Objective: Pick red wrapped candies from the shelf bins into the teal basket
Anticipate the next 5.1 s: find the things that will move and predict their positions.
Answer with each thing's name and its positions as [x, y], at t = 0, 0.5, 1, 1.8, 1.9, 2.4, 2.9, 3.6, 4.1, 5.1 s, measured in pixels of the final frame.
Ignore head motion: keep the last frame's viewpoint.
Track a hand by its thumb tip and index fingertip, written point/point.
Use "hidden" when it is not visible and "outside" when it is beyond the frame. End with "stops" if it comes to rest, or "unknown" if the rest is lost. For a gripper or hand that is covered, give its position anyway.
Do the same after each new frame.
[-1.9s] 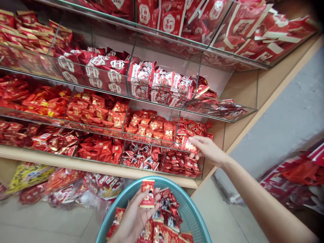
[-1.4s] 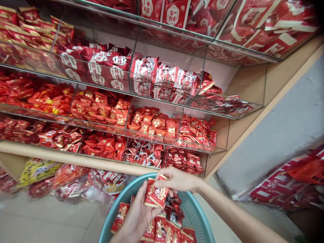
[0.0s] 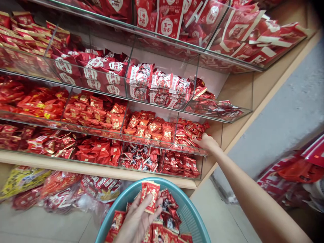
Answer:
red wrapped candy: [152, 197] [152, 198] [154, 198] [155, 199] [155, 199] [155, 200] [156, 202] outside outside outside
left hand: [153, 195]/[151, 190] [153, 197]/[150, 189] [154, 197]/[150, 192] [154, 201]/[152, 193] [155, 202]/[153, 192] [154, 199]/[151, 192] [155, 202]/[152, 199] outside/[174, 238] outside outside
right hand: [190, 141]/[201, 138] [195, 139]/[201, 138] [203, 138]/[208, 135] [175, 241]/[176, 238] [174, 242]/[175, 241] [175, 242]/[171, 236] [179, 237]/[175, 232] outside/[173, 230] outside/[171, 239] outside/[174, 227]

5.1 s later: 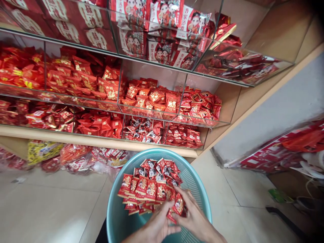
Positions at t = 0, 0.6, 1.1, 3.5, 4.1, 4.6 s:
red wrapped candy: [176, 207] [175, 202] [171, 201] hidden hidden hidden
left hand: [174, 199]/[181, 203] [161, 189]/[160, 195] [159, 185]/[160, 177] unknown
right hand: [176, 214]/[175, 185] [178, 213]/[171, 185] [176, 210]/[165, 183] [176, 208]/[169, 182] stops

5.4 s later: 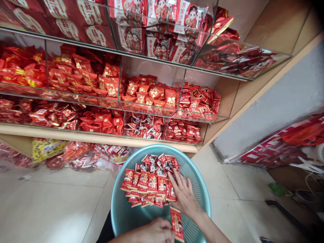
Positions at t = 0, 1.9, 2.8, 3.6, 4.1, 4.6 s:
right hand: [173, 198]/[169, 173] [173, 197]/[173, 173] [183, 198]/[179, 175] [188, 196]/[183, 182] [187, 197]/[182, 183] [183, 198]/[180, 185]

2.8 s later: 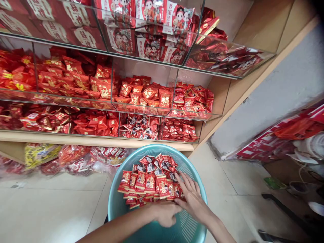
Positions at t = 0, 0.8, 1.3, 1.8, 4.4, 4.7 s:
red wrapped candy: hidden hidden hidden hidden [181, 110] [159, 157]
right hand: [180, 197]/[176, 174] [185, 194]/[180, 181] [184, 195]/[179, 182] [181, 197]/[177, 184] [191, 108]/[186, 107] [160, 152]/[159, 149]

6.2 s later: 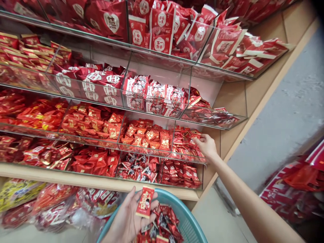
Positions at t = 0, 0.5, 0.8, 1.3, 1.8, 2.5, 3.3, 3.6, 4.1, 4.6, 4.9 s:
red wrapped candy: [195, 138] [154, 196] [149, 204] [150, 207] [149, 209] [147, 210] [146, 211] [146, 211] [146, 212] stops
red wrapped candy: hidden hidden hidden hidden hidden hidden hidden hidden [191, 150] [166, 197] [152, 232]
left hand: [139, 188]/[149, 190] [142, 189]/[149, 186] [146, 192]/[153, 188] [151, 199]/[149, 194] [149, 199]/[149, 196] [148, 201]/[148, 197] [148, 202]/[147, 197] [148, 202]/[147, 198] [148, 203]/[148, 200] [149, 202]/[150, 200] [151, 204]/[155, 202]
right hand: [193, 138]/[197, 136] [154, 192]/[154, 189] [149, 199]/[151, 198] [180, 161]/[179, 156] [193, 150]/[194, 153] [191, 151]/[192, 153] [187, 149]/[195, 155] [186, 150]/[193, 154] [191, 146]/[196, 152] [170, 182]/[169, 185] [148, 214]/[152, 216]

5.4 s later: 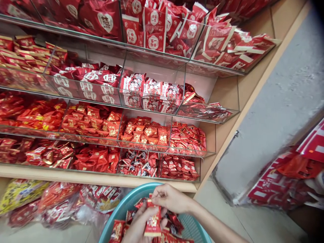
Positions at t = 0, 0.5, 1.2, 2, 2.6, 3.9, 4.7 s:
red wrapped candy: [153, 219] [151, 217] [148, 218] [147, 211] [147, 215] [157, 238] [149, 229]
red wrapped candy: hidden hidden [185, 138] [169, 176] [164, 203] [174, 234] outside
left hand: [160, 206]/[154, 201] [156, 205]/[151, 195] [154, 206]/[149, 197] [151, 198]/[152, 195] [152, 203]/[152, 198] [163, 225]/[168, 219] [154, 220]/[157, 215]
right hand: [150, 202]/[153, 204] [182, 134]/[183, 137] [181, 135]/[183, 137] [176, 174]/[178, 178] [171, 229]/[165, 221] outside/[169, 229] outside/[193, 234]

